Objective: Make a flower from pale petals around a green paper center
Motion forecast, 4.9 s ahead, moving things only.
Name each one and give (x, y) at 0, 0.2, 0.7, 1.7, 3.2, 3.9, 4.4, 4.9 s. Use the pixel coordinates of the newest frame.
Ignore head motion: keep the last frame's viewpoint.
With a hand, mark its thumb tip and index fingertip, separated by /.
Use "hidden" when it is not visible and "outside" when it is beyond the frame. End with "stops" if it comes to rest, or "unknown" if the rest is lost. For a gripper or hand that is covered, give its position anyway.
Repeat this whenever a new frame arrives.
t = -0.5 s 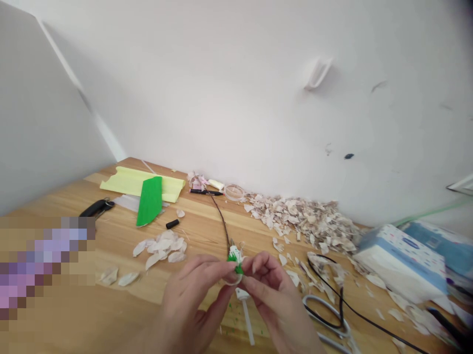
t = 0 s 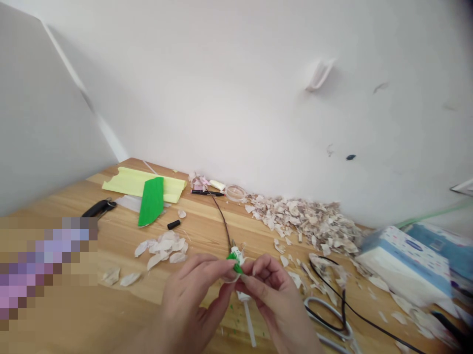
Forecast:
green paper flower center with a petal: (234, 267) (234, 267) (234, 266) (236, 260) (235, 262) (235, 261) (223, 257) (194, 271)
left hand: (226, 279)/(240, 267) (226, 280)/(239, 268) (225, 285)/(237, 270) (223, 272)/(217, 244) (229, 271)/(208, 233) (232, 268)/(208, 232) (222, 269)/(205, 240) (192, 278)/(185, 243)
right hand: (245, 278)/(258, 277) (243, 278)/(257, 278) (244, 276)/(256, 275) (246, 272)/(260, 276) (239, 280)/(251, 286) (238, 277)/(251, 286) (225, 276)/(236, 277) (242, 279)/(240, 271)

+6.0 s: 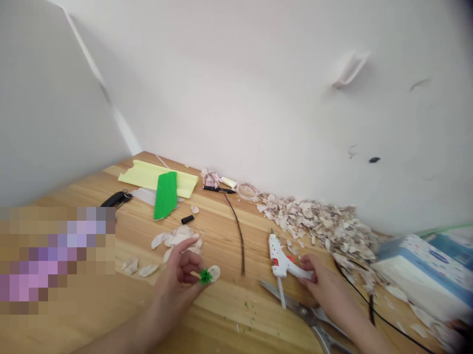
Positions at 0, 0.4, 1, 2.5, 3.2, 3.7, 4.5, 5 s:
green paper flower center with a petal: (208, 275) (178, 229) (178, 231) (208, 284) (223, 313) (225, 304) (230, 303) (230, 303)
pale petal: hidden hidden hidden (238, 290) hidden hidden (255, 291) (254, 278)
left hand: (210, 273)/(196, 241) (187, 234)/(162, 205) (183, 235)/(162, 205) (224, 272)/(222, 248) (214, 266)/(219, 253) (202, 248)/(197, 234) (229, 265)/(229, 269) (249, 279)/(246, 300)
right hand: (306, 277)/(300, 266) (250, 256)/(242, 258) (179, 263)/(170, 252) (242, 291)/(238, 284) (229, 276)/(229, 283) (225, 282)/(230, 289) (269, 258)/(240, 253) (272, 260)/(254, 251)

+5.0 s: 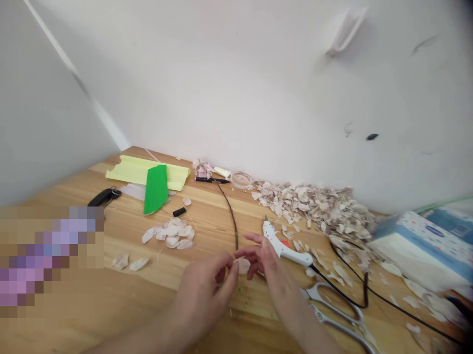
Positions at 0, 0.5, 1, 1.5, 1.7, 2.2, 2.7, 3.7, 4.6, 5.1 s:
pale petal: (242, 265) (237, 258) (237, 257) (225, 257) (202, 251) (185, 251) hidden hidden hidden hidden
pale petal: (121, 262) (121, 262) (121, 262) (121, 262) (121, 262) (144, 256) (214, 261) (223, 259) (219, 273) (220, 272)
left hand: (237, 267)/(235, 288) (236, 266)/(237, 285) (234, 262)/(231, 285) (178, 221)/(179, 233) (126, 242)/(115, 247) (141, 247)/(139, 253) (204, 257)/(210, 262) (232, 265)/(229, 256) (226, 273)/(224, 248) (224, 273)/(217, 242)
right hand: (259, 247)/(243, 239) (245, 259)/(243, 250) (244, 259)/(249, 251) (231, 250)/(231, 253) (208, 242)/(205, 243) (193, 244)/(195, 248) (219, 266)/(219, 256) (226, 259)/(223, 269) (229, 268)/(222, 263) (230, 267)/(228, 265)

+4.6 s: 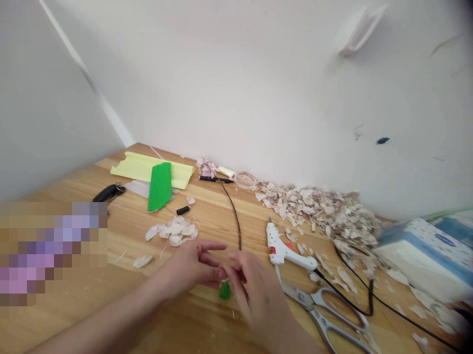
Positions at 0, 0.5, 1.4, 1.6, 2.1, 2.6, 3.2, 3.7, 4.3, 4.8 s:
pale petal: (224, 274) (224, 273) (226, 264) (226, 262) (222, 254) (225, 261) (225, 261) (225, 260) (226, 260) (229, 262)
left hand: (230, 274)/(228, 248) (229, 274)/(221, 242) (229, 263)/(215, 232) (229, 259)/(214, 231) (224, 254)/(213, 225) (227, 261)/(217, 230) (226, 258)/(216, 231) (225, 263)/(218, 232) (226, 262)/(217, 232) (226, 263)/(229, 267)
right hand: (233, 270)/(227, 264) (235, 269)/(233, 266) (237, 266)/(239, 252) (238, 267)/(242, 252) (244, 269)/(250, 255) (231, 260)/(230, 266) (234, 263)/(227, 266) (234, 261)/(227, 263) (232, 265)/(226, 260) (232, 267)/(232, 260)

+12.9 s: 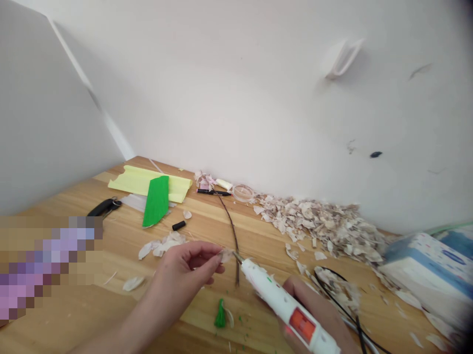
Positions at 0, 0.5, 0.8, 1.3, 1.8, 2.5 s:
green paper flower center with a petal: (222, 316) (222, 316) (222, 316) (222, 316) (222, 316) (259, 263)
white hot glue gun: (281, 301) (278, 304) (280, 303) (274, 280) (274, 275) (274, 275)
pale petal: (226, 255) (225, 255) (226, 255) (218, 240) (221, 249) (215, 242)
left hand: (223, 256)/(224, 255) (222, 255)/(224, 253) (222, 255)/(224, 253) (216, 239)/(215, 239) (223, 248)/(220, 246) (217, 242)/(216, 239)
right hand: (280, 310)/(291, 319) (281, 311)/(291, 323) (282, 312)/(294, 321) (289, 288)/(278, 274) (251, 303)/(230, 295) (254, 275)/(256, 261)

